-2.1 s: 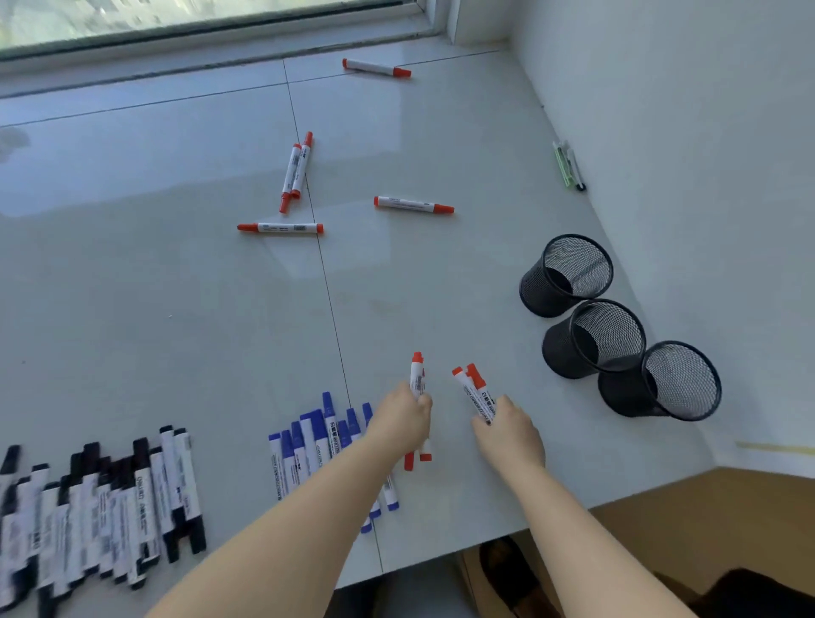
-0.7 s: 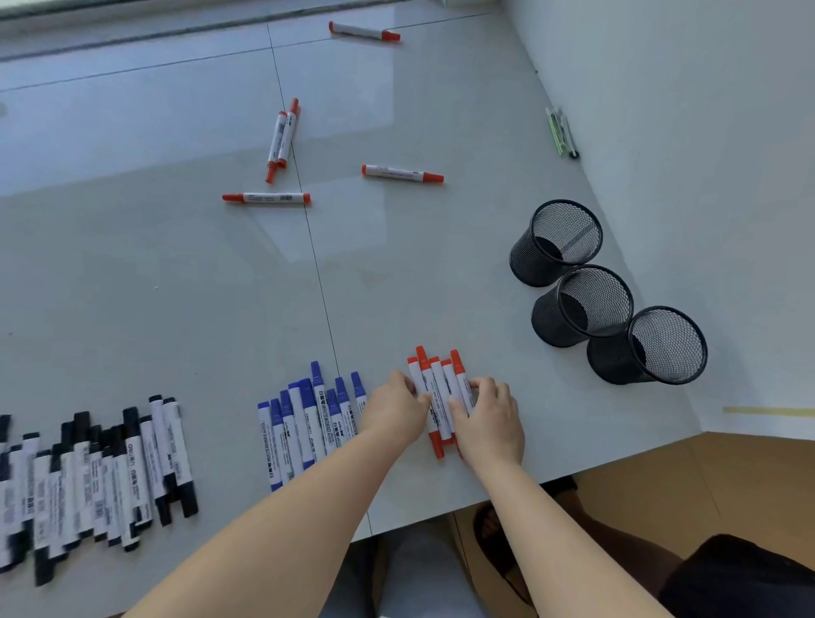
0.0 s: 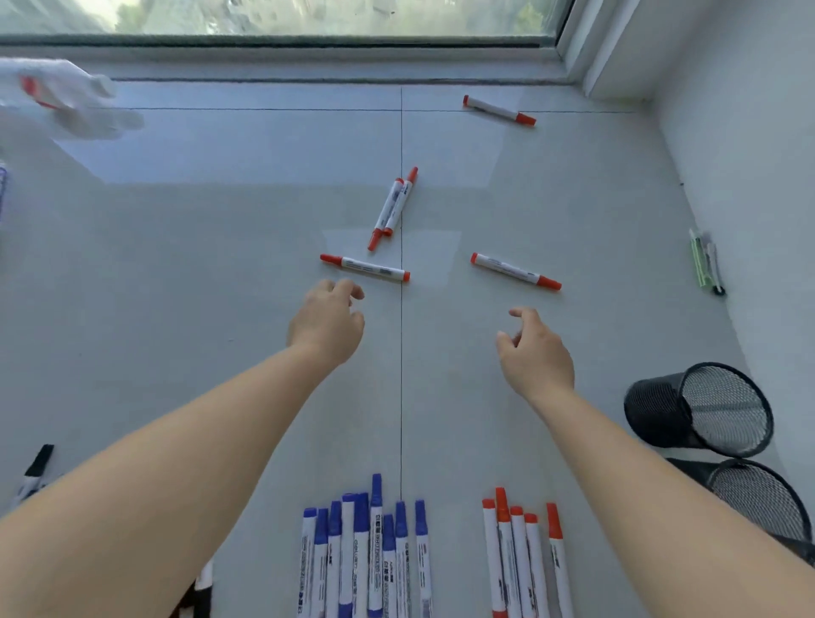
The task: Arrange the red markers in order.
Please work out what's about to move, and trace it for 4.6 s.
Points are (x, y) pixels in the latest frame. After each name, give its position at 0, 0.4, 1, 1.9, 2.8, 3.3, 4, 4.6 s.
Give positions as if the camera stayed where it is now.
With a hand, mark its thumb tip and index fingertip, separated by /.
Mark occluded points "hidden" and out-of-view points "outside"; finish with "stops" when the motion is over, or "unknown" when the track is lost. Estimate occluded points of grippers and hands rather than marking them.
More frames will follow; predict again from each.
red marker: (365, 268) (374, 272) (363, 206) (388, 191) (389, 194) (391, 206) (507, 469) hidden
red marker: (516, 271) (513, 261) (498, 219) (465, 193) hidden hidden hidden hidden
red marker: (386, 213) (386, 213) (391, 201) (388, 196) (388, 198) (389, 213) (500, 475) hidden
red marker: (401, 201) (401, 201) (401, 201) (459, 186) (492, 104) (476, 212) (592, 508) hidden
red marker: (499, 111) (499, 111) (499, 111) (499, 111) (488, 149) (480, 249) (590, 560) hidden
left hand: (353, 307)/(358, 294) (376, 273)/(372, 257) (386, 209)/(360, 214) (391, 196)/(378, 202) (392, 201)/(379, 206) (393, 212)/(377, 215) (498, 478)/(498, 475) (483, 557)/(471, 541)
right hand: (504, 331)/(512, 309) (503, 250)/(514, 259) (494, 224)/(507, 204) (459, 191)/(474, 191) (492, 114)/(499, 122) (470, 230)/(479, 226) (577, 519)/(576, 524) (573, 572)/(594, 534)

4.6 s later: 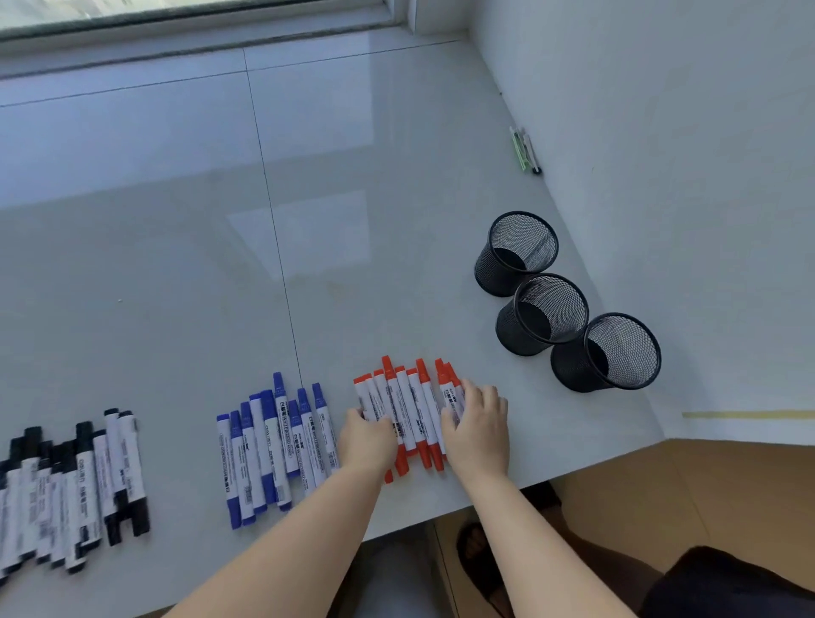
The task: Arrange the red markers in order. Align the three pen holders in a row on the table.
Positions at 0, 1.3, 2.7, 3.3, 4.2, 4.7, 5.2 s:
black mesh pen holder: (516, 252) (516, 252) (497, 255) (223, 307) (153, 326) (140, 335) (140, 335)
black mesh pen holder: (541, 313) (541, 313) (538, 304) (309, 297) (265, 302) stops
bunch of red markers: (371, 408) (373, 404) (381, 426) stops
left hand: (381, 414)/(373, 409) (399, 410)/(357, 385) (502, 276)/(513, 213) (230, 324)/(189, 258) (162, 348)/(116, 285) (322, 378)/(330, 339) (338, 393)/(335, 351)
right hand: (450, 402)/(465, 374) (431, 410)/(455, 370) (518, 325)/(565, 265) (273, 325)/(333, 249) (228, 325)/(275, 249) (454, 331)/(487, 292) (571, 356)/(626, 309)

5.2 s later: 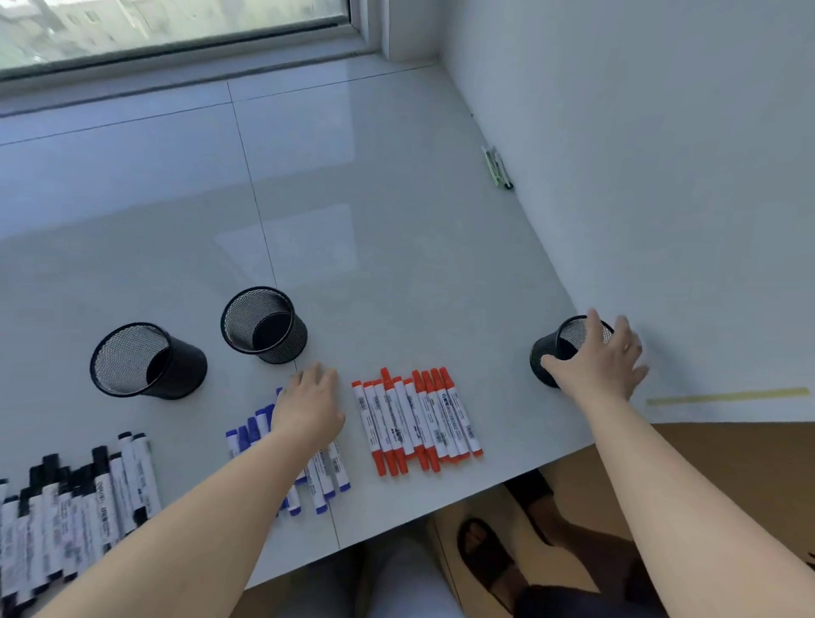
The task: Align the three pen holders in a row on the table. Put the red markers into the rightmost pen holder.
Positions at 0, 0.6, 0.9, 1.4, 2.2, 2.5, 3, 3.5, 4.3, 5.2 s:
black mesh pen holder: (568, 349) (404, 303) (360, 307) (347, 310) (368, 364) stops
bunch of red markers: (376, 428) (376, 428) (376, 428) (376, 428) (376, 428) (381, 429) (374, 419) (370, 397) (325, 343) (313, 295)
bunch of red markers: (452, 414) (452, 414) (452, 414) (452, 414) (452, 414) (454, 409) (446, 401) (450, 384) (409, 296) (396, 300)
left hand: (338, 403)/(332, 364) (338, 397)/(327, 354) (285, 401)/(271, 371) (262, 409)/(246, 382) (368, 414)/(356, 391) (379, 409)/(360, 394) (384, 403)/(352, 384) (375, 385)/(354, 388) (345, 331)/(336, 336) (334, 279)/(327, 295)
right hand: (546, 357)/(592, 312) (388, 318)/(407, 256) (343, 326)/(360, 266) (340, 312)/(369, 257) (451, 376)/(452, 356) (445, 391)/(460, 367) (439, 387)/(459, 369) (447, 379)/(462, 371) (387, 272)/(398, 293) (371, 290)/(384, 299)

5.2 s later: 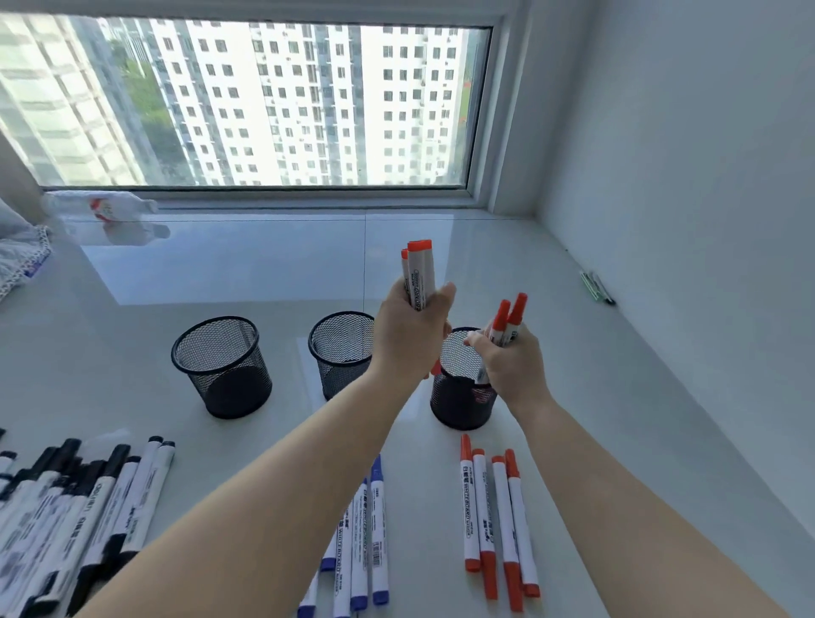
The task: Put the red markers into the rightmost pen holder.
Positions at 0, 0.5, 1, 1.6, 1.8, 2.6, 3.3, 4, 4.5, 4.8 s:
bunch of red markers: (422, 293) (441, 321) (446, 338) (457, 353) (457, 353) (457, 353) (457, 353) (457, 353) (457, 353) hidden
pair of red markers: (476, 512) (476, 512) (476, 512) (476, 512) (476, 512) (473, 478) (447, 482) (415, 365) (425, 307) (439, 332)
pair of red markers: (514, 528) (514, 528) (514, 528) (514, 528) (514, 528) (533, 492) (554, 464) (533, 318) (514, 348) (517, 359)
left hand: (448, 279)/(436, 295) (461, 298)/(457, 313) (466, 325)/(452, 327) (443, 378)/(429, 352) (471, 452)/(460, 426) (469, 477)/(442, 449) (450, 471)/(454, 492) (441, 333)/(446, 369) (435, 280)/(438, 307) (442, 295)/(458, 328)
right hand: (469, 336)/(483, 345) (484, 323)/(490, 340) (482, 324)/(490, 339) (532, 388)/(529, 374) (518, 457)/(522, 443) (525, 468)/(538, 470) (537, 448)/(555, 468) (534, 281)/(503, 298) (499, 333)/(500, 341) (501, 342)/(502, 348)

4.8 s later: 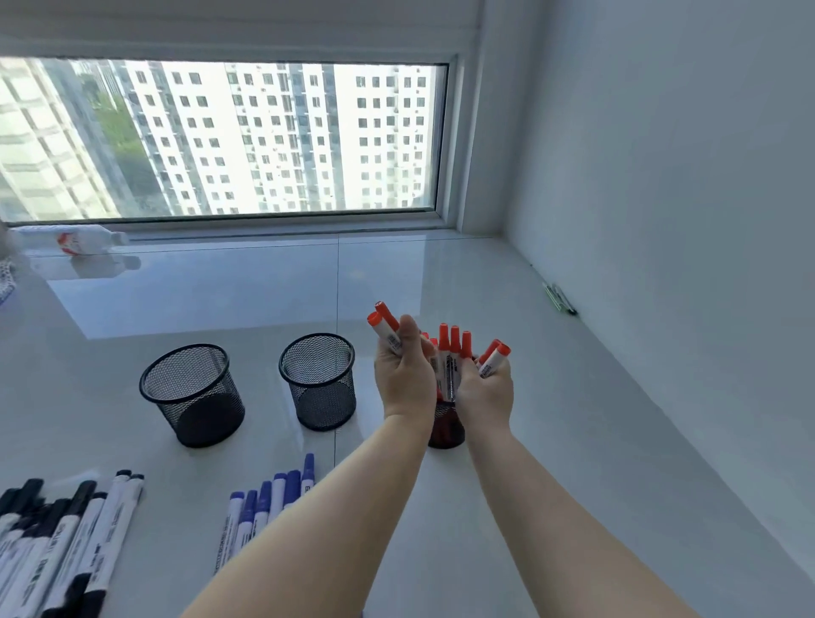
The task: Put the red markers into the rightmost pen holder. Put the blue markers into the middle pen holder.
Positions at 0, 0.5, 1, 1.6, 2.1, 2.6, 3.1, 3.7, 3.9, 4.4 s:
pair of red markers: (402, 348) (417, 367) (422, 370) (428, 383) (432, 395) (432, 395) (432, 395) hidden hidden hidden
bunch of blue markers: (247, 517) (247, 517) (247, 517) (247, 517) (250, 546) (246, 539) (242, 534) (225, 500) (228, 489) (231, 472)
bunch of blue markers: (325, 587) (325, 587) (325, 587) (325, 587) (312, 577) (313, 567) (326, 542) (355, 498) (333, 422) (318, 311)
left hand: (405, 313)/(422, 343) (429, 347)/(436, 362) (409, 340)/(426, 359) (340, 406)/(341, 400) (242, 510)/(233, 495) (240, 524)/(212, 500) (232, 524)/(214, 531) (224, 483)/(214, 501) (230, 465)/(222, 485) (233, 445)/(230, 460)
right hand: (467, 355)/(469, 361) (466, 354)/(473, 367) (475, 354)/(485, 373) (419, 399)/(423, 385) (331, 502)/(349, 477) (323, 509)/(356, 480) (333, 501)/(371, 494) (354, 478)/(356, 476) (331, 393)/(334, 397) (320, 284)/(325, 289)

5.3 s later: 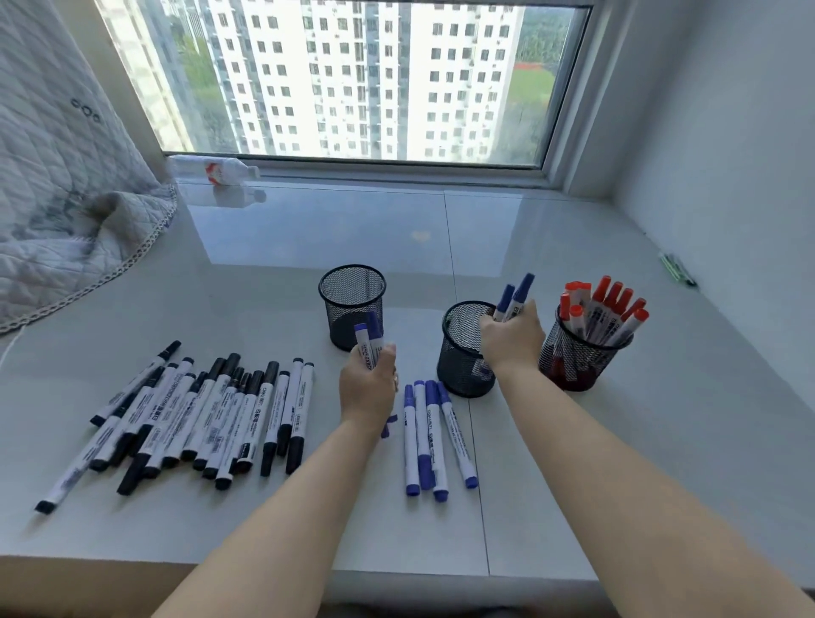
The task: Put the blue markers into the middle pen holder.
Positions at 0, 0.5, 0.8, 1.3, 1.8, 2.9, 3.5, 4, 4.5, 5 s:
bunch of blue markers: (376, 367) (432, 260) (438, 296) (448, 334) (457, 328) (457, 328) (457, 328) (457, 328) (457, 328) hidden
bunch of blue markers: (503, 324) (490, 329) (489, 331) (488, 330) (485, 345) (485, 345) (485, 345) hidden hidden hidden
pair of blue markers: (416, 437) (416, 437) (416, 437) (416, 437) (416, 437) (390, 431) (389, 425) (389, 424) (384, 386) (445, 277)
pair of blue markers: (447, 438) (447, 438) (447, 438) (447, 438) (447, 438) (446, 424) (547, 279) (499, 321) (485, 334) (493, 337)
left hand: (388, 341)/(389, 355) (437, 228)/(442, 242) (440, 261)/(452, 283) (456, 305)/(458, 317) (412, 365)/(402, 360) (398, 415)/(379, 403) (397, 410)/(384, 403) (398, 412)/(387, 404) (394, 369)/(384, 376) (447, 239)/(455, 251)
right hand: (490, 316)/(501, 310) (481, 306)/(485, 316) (487, 307)/(487, 323) (480, 296)/(490, 314) (489, 376)/(503, 370) (457, 437)/(459, 421) (530, 238)/(510, 267) (478, 303)/(482, 307) (496, 299)/(487, 299) (496, 311)/(496, 311)

